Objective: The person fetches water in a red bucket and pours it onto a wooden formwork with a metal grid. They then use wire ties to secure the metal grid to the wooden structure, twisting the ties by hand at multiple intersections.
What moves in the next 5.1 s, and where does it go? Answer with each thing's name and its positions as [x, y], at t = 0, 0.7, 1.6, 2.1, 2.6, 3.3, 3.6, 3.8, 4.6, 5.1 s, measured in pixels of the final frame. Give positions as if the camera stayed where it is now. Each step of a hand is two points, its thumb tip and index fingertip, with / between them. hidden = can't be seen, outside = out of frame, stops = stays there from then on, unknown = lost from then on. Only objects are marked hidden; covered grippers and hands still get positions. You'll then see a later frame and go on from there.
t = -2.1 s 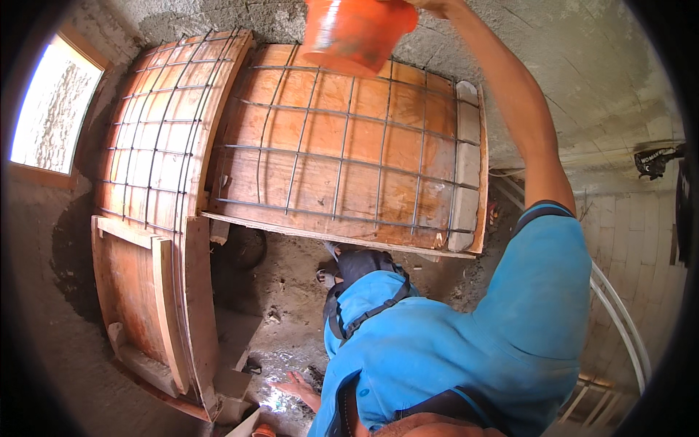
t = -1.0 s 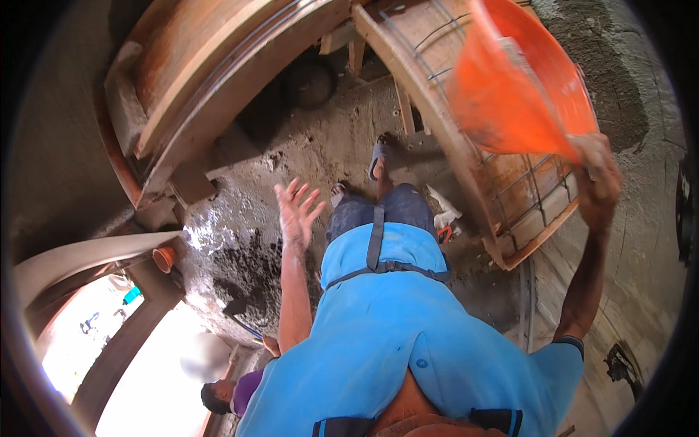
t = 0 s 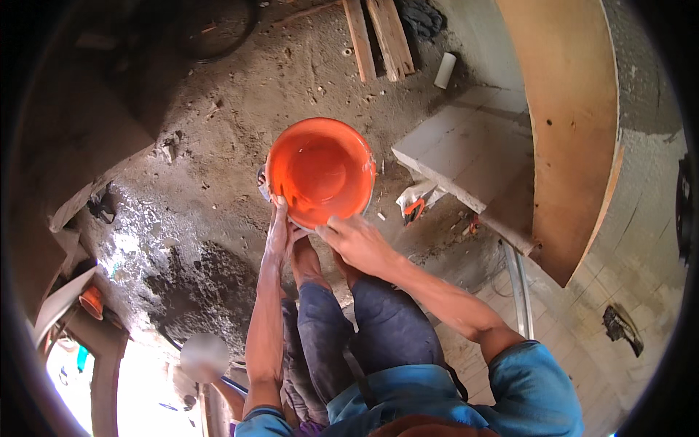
orange-red plastic bucket: [320, 173] [364, 222] [393, 271] [395, 301] [378, 312] stops
left hand: [281, 199]/[294, 192] [286, 302]/[283, 297] [311, 371]/[274, 333] [340, 359]/[309, 330] [364, 349]/[335, 336] [388, 354]/[366, 317] [388, 346]/[365, 310] [384, 344]/[364, 310] [383, 350]/[352, 336] [246, 194]/[247, 190]
right hand: [335, 242]/[329, 232] [371, 250]/[373, 245] [401, 302]/[402, 298] [396, 323]/[395, 320] [366, 321]/[367, 321] [385, 317]/[357, 315] [400, 316]/[371, 309] [390, 314]/[365, 306] [393, 302]/[394, 294] [338, 255]/[337, 249]

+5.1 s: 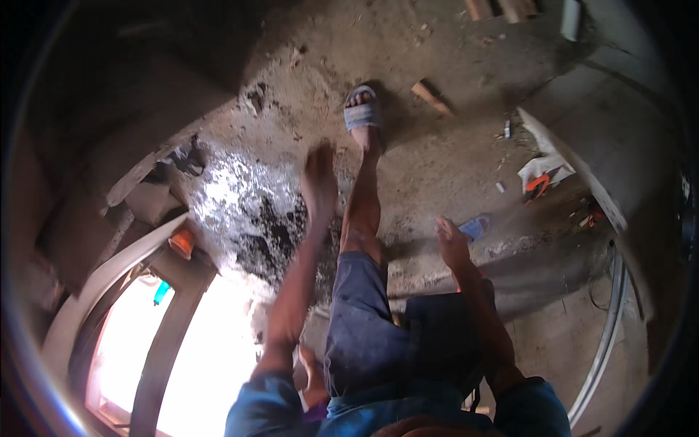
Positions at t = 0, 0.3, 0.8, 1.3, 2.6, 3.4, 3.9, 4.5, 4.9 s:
coil of dark wire: outside outside outside [430, 237] [556, 294] [564, 259] [568, 246] [568, 246] hidden
left hand: [326, 155]/[329, 149] [293, 15]/outside [256, 6]/outside [495, 413]/[485, 390] [579, 362]/[581, 351] [602, 312]/[590, 303] unknown
right hand: [439, 229]/[439, 221] [389, 240]/[390, 235] [416, 218]/[420, 209] [495, 406]/[500, 367] [600, 428]/[600, 422] [598, 422]/[603, 415] [569, 423]/[572, 416] outside outside

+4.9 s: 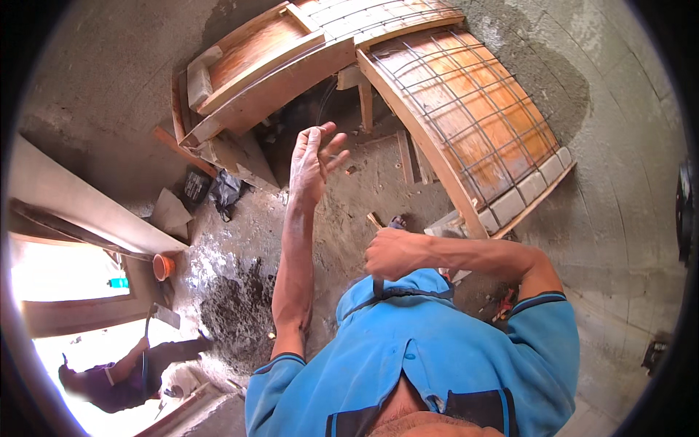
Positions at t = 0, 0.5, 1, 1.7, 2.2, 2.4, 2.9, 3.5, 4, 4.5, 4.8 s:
thin wire tie: [325, 101] [365, 72] [359, 48] [388, 24] [372, 11] [379, 9] [377, 6] [392, 18] [390, 30] [387, 20] [389, 21]
left hand: [313, 130]/[323, 129] [349, 87]/[354, 94] [350, 58]/[353, 64] [320, 20]/[337, 34] outside/[322, 1] outside outside [361, 4]/[364, 8] [374, 19]/[378, 25] [370, 13]/[375, 20] [377, 15]/[383, 30]
right hand: [386, 269]/[387, 265] [379, 149]/[377, 145] [325, 88]/[318, 79] [407, 26]/[408, 37] [410, 27]/[410, 38] [418, 28]/[413, 38] [419, 31]/[411, 36] [442, 52]/[437, 59] [403, 33]/[407, 44] [401, 19]/[395, 28] [395, 19]/[394, 28]

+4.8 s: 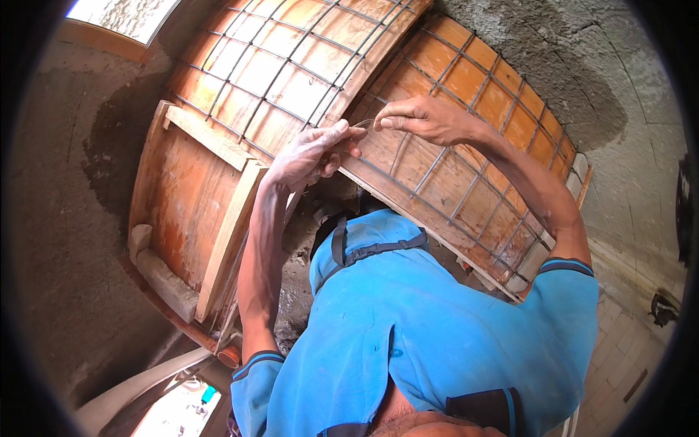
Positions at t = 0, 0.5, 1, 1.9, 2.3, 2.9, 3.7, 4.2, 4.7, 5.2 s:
thin wire tie: [366, 121] [383, 158] [370, 143] [357, 120] [357, 122] [358, 133] [338, 147] [340, 146] [342, 144] [348, 144]
left hand: [343, 126]/[360, 135] [373, 180]/[379, 171] [364, 173]/[365, 169] [356, 154]/[343, 159] [357, 153]/[344, 156] [350, 148]/[352, 147] [341, 161]/[329, 157] [347, 164]/[339, 162] [349, 165]/[344, 162] [356, 152]/[356, 154]
right hand: [384, 128]/[379, 130] [394, 147]/[386, 147] [383, 122]/[381, 121] [375, 107]/[373, 107] [370, 111]/[370, 112] [388, 127]/[384, 134] [342, 138]/[355, 136] [349, 136]/[354, 135] [361, 136]/[360, 133] [352, 139]/[352, 138]

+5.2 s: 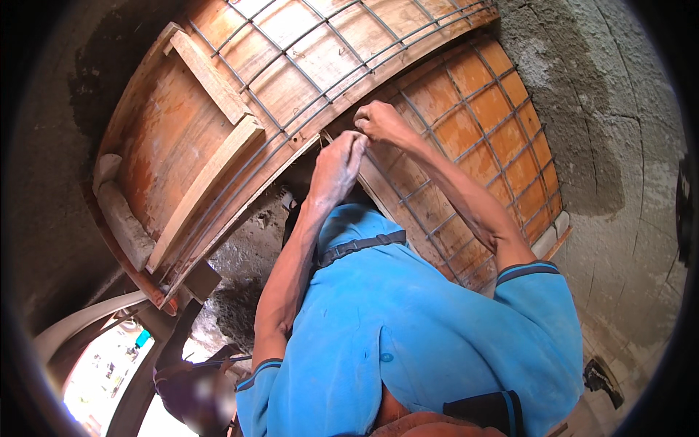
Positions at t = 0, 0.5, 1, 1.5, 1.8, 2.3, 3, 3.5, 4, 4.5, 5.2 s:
thin wire tie: [356, 129] [358, 123] [367, 132] [360, 125] [361, 119] [359, 118] [338, 113] [358, 122] [357, 114] [353, 125] [352, 121]
left hand: [364, 142]/[363, 143] [365, 132]/[363, 145] [347, 136]/[351, 149] [353, 122]/[355, 136] [360, 96]/[361, 116] [409, 108]/[389, 115] [326, 91]/[335, 84] [355, 129]/[355, 126] [357, 129]/[342, 124] [361, 122]/[347, 127] [361, 118]/[349, 124]
right hand: [360, 124]/[360, 124] [354, 122]/[355, 117] [377, 139]/[386, 141] [368, 121]/[374, 123] [376, 127]/[379, 127] [341, 141]/[344, 132] [344, 113]/[347, 117] [359, 107]/[359, 118] [362, 100]/[357, 106] [373, 126]/[358, 114] [366, 121]/[360, 113]

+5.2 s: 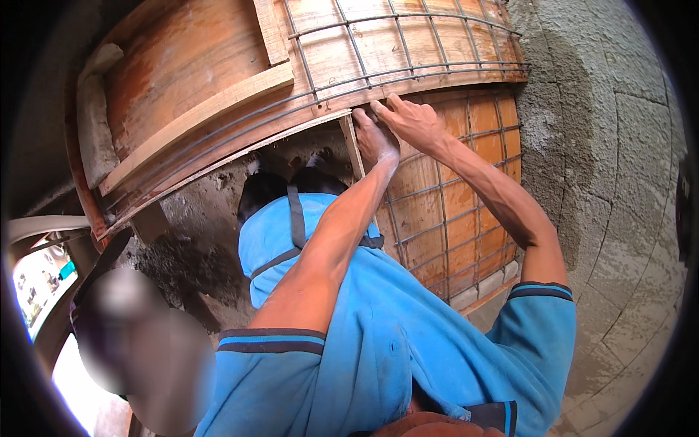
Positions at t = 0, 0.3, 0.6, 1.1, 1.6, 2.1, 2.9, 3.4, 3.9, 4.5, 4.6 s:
thin wire tie: [371, 113] [385, 114] [389, 115] [392, 129] [397, 120] [391, 119] [377, 118] [381, 110] [368, 59] [360, 78] [360, 80]
left hand: [379, 113]/[364, 113] [367, 113]/[362, 113] [365, 112]/[370, 118] [366, 117]/[365, 119] [361, 117]/[361, 119] [363, 114]/[364, 115] [359, 116]/[359, 117] [360, 117]/[359, 117] [367, 117]/[363, 116] stops
right hand: [389, 117]/[385, 108] [387, 105]/[392, 109] [391, 102]/[391, 113] [405, 134]/[404, 131] [402, 109]/[401, 114] [397, 114]/[398, 127] [387, 124]/[387, 123] [399, 119]/[393, 112] [372, 68]/[368, 77] [353, 63]/[358, 57] [352, 63]/[358, 59]

